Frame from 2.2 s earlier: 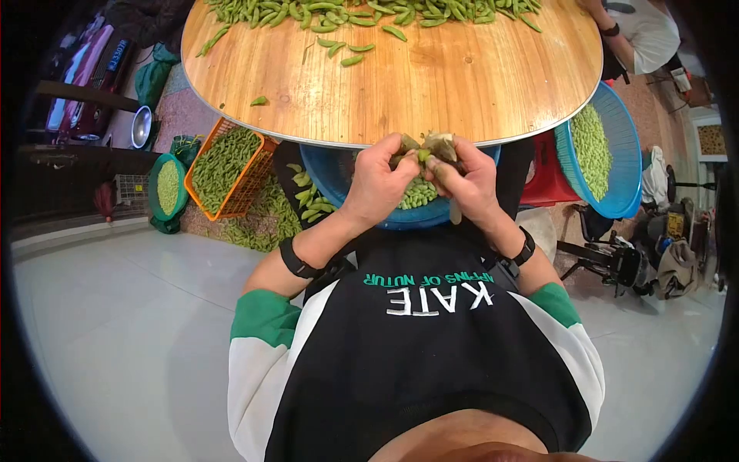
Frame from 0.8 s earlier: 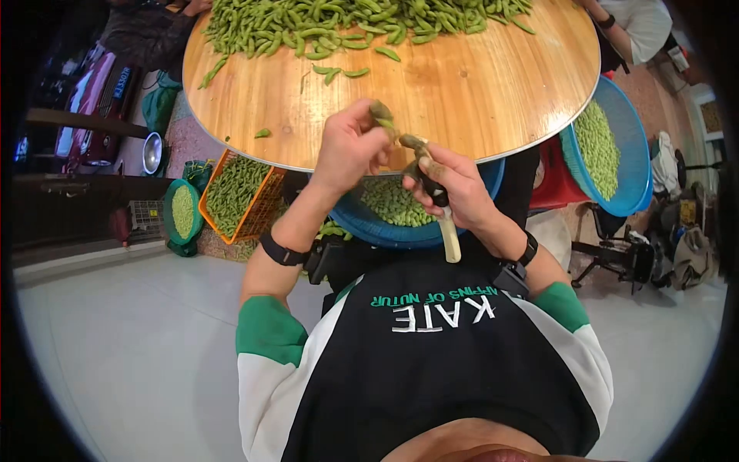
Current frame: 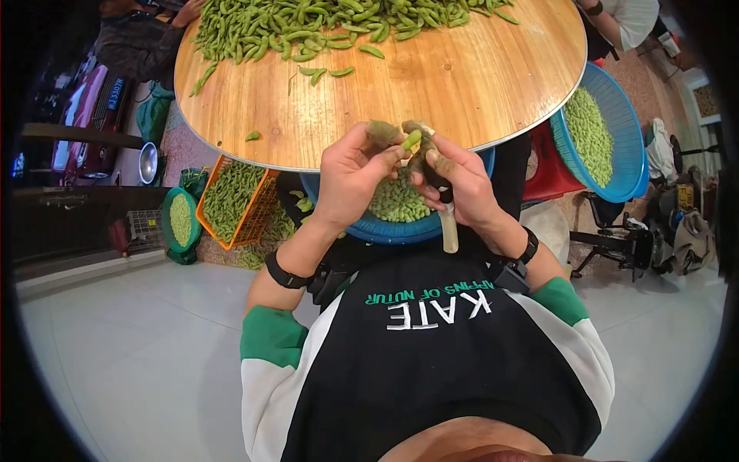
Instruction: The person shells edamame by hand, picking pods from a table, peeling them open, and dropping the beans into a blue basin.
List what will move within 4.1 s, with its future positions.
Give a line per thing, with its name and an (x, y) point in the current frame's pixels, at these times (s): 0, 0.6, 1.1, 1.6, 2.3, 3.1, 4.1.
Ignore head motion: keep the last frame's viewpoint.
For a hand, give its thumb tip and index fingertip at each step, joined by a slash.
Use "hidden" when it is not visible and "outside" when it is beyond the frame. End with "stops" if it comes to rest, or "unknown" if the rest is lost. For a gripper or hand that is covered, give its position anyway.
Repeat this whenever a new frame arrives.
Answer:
small knife with cream handle: (447, 210) (447, 215) (453, 217) (451, 221) (444, 173) (432, 179) (699, 262)
green edamame pod: (411, 140) (411, 142) (415, 153) (409, 149) (413, 164) (408, 184) hidden
left hand: (400, 153)/(403, 138) (402, 157)/(408, 156) (400, 153)/(413, 152) (403, 161)/(394, 166) (407, 172)/(398, 178) (405, 200)/(398, 199) unknown
right hand: (432, 153)/(408, 138) (433, 159)/(405, 139) (440, 160)/(409, 155) (435, 156)/(404, 142) (422, 171)/(422, 151) (419, 179)/(411, 163) unknown

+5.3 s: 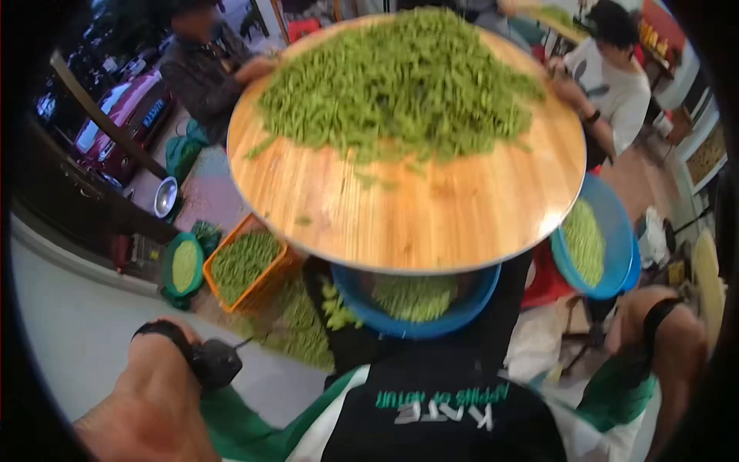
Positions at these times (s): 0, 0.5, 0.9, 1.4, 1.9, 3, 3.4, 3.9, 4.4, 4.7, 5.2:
small knife with cream handle: (707, 295) (716, 277) (712, 270) (709, 279) (709, 286) (513, 285) (479, 298) (488, 301) (482, 304) (484, 310) (482, 301)
green edamame pod: hidden hidden hidden hidden hidden hidden hidden (446, 170) (446, 170) (448, 176) (472, 241)
bunch of edamame pods: hidden hidden hidden hidden hidden (441, 119) (432, 124) (398, 183) (397, 183) (389, 183) (389, 183)

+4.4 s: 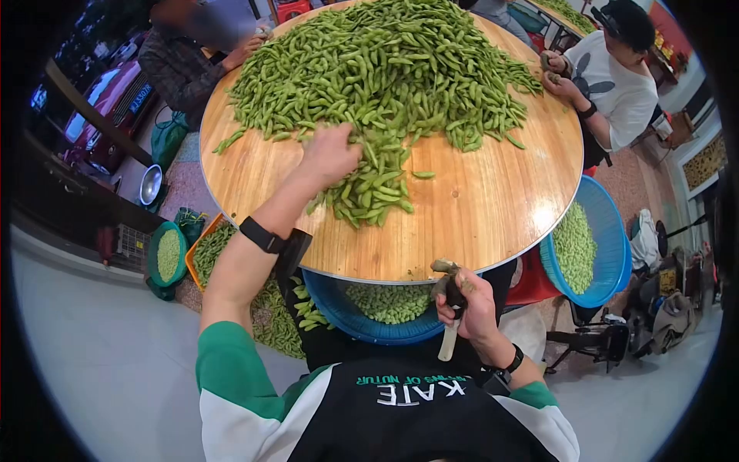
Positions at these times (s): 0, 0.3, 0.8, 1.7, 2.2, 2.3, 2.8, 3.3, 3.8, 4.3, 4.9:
small knife with cream handle: (453, 326) (455, 332) (452, 324) (425, 334) (428, 343) (430, 345) (430, 312) (422, 315) (465, 311) (443, 303) (422, 324)
green edamame pod: (424, 174) (426, 177) (444, 259) (409, 281) (403, 293) (403, 293) (404, 297) (403, 312) (293, 301) hidden hidden
short edamame pod: (268, 222) (268, 222) (268, 222) (268, 222) (268, 222) (268, 222) (268, 222) (268, 222) (268, 222) (306, 243) (374, 277)
left hand: (358, 146)/(351, 133) (412, 170)/(410, 170) (429, 266)/(431, 260) (399, 288)/(400, 285) (395, 301)/(390, 294) (395, 304)/(393, 296) (397, 305)/(390, 303) (399, 318)/(392, 315) (282, 319)/(282, 315) (262, 229)/(260, 226) (371, 282)/(377, 266)
right hand: (459, 276)/(438, 266) (461, 278)/(439, 266) (461, 274)/(444, 251) (421, 293)/(405, 278) (419, 297)/(402, 292) (420, 299)/(403, 295) (410, 312)/(417, 296) (412, 317)/(414, 307) (413, 320)/(408, 307) (423, 309)/(417, 291) (403, 292)/(391, 287)

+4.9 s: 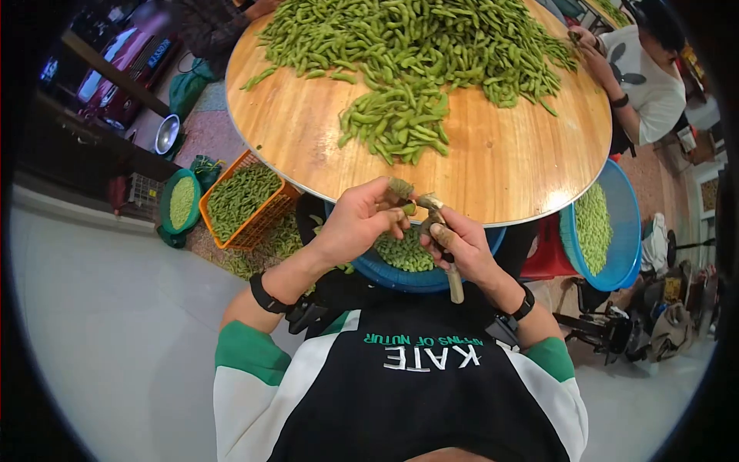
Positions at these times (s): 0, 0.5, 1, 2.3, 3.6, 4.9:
small knife with cream handle: (451, 267) (461, 274) (468, 276) (463, 251) (481, 273) (472, 274)
short edamame pod: (409, 209) (439, 216) (436, 224) hidden hidden hidden
green edamame pod: hidden hidden hidden (404, 163) (461, 204) (455, 212)
left hand: (406, 213)/(414, 198) (432, 218)/(436, 213) (428, 220)/(432, 226) (409, 162)/(413, 155) (450, 212)/(452, 205) (435, 225)/(436, 212)
right hand: (436, 230)/(423, 225) (451, 236)/(436, 227) (448, 245)/(436, 233) (454, 207)/(441, 189) (478, 228)/(456, 208) (471, 220)/(453, 213)

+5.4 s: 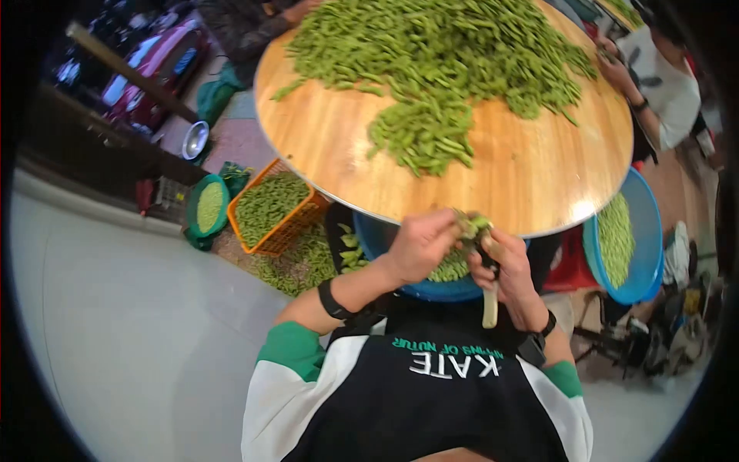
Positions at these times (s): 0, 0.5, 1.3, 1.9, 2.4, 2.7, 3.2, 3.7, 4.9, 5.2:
small knife with cream handle: (491, 289) (489, 252) (483, 255) (477, 260) (479, 265) (484, 258) (495, 266) (490, 274) (491, 280) (492, 285)
green edamame pod: (477, 223) (470, 239) (463, 249) (462, 254) hidden hidden hidden hidden hidden hidden
green edamame pod: hidden hidden hidden hidden hidden hidden (466, 182) (472, 211) (475, 223) (477, 239)
left hand: (465, 228)/(471, 226) (459, 247)/(465, 243) (455, 255)/(459, 255) (453, 262)/(459, 245) (344, 249)/(357, 238) (410, 141)/(429, 131) (456, 189)/(462, 188) (463, 218)/(463, 217) (463, 224)/(468, 222) (464, 231)/(470, 228)
right hand: (486, 237)/(469, 221) (477, 248)/(487, 229) (474, 258)/(479, 243) (472, 260)/(477, 249) (469, 261)/(473, 252) (465, 256)/(472, 242) (494, 222)/(480, 197) (483, 235)/(470, 207) (486, 243)/(472, 218) (488, 249)/(469, 231)

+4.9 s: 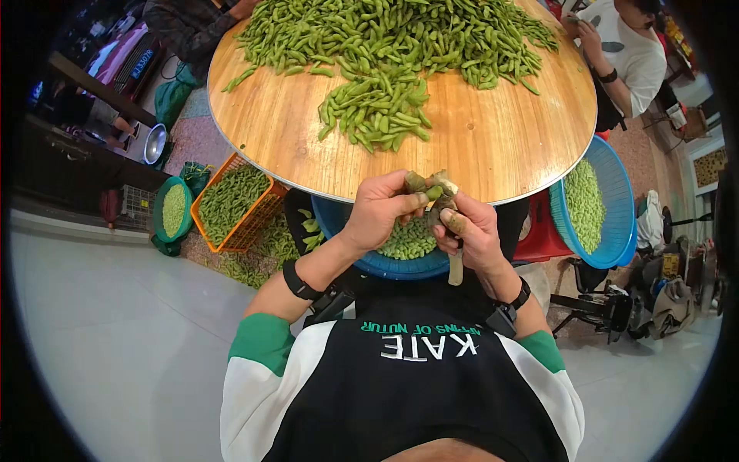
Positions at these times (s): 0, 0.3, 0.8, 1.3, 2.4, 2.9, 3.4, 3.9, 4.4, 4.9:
small knife with cream handle: (456, 251) (457, 256) (459, 219) (437, 241) (439, 248) (434, 221) (447, 223) (454, 212) (447, 229) (446, 241)
green edamame pod: (433, 193) (436, 209) (433, 205) hidden hidden hidden hidden hidden hidden hidden
green edamame pod: hidden hidden hidden hidden (410, 187) (417, 203) (416, 217) hidden hidden hidden
green edamame pod: hidden hidden hidden hidden hidden hidden hidden hidden (324, 112) (340, 134)
left hand: (421, 195)/(425, 193) (422, 203)/(428, 199) (420, 210)/(419, 216) (308, 203)/(307, 201) (404, 190)/(405, 190) (410, 197)/(413, 199) (409, 226)/(409, 223) (310, 246)/(305, 242) (318, 114)/(326, 104) (342, 140)/(343, 119)
right hand: (446, 213)/(430, 189) (449, 218)/(427, 202) (434, 215)/(440, 193) (433, 238)/(424, 217) (425, 207)/(410, 202) (430, 218)/(422, 193) (424, 226)/(429, 216) (444, 220)/(438, 205) (431, 205)/(423, 188) (433, 201)/(418, 182)

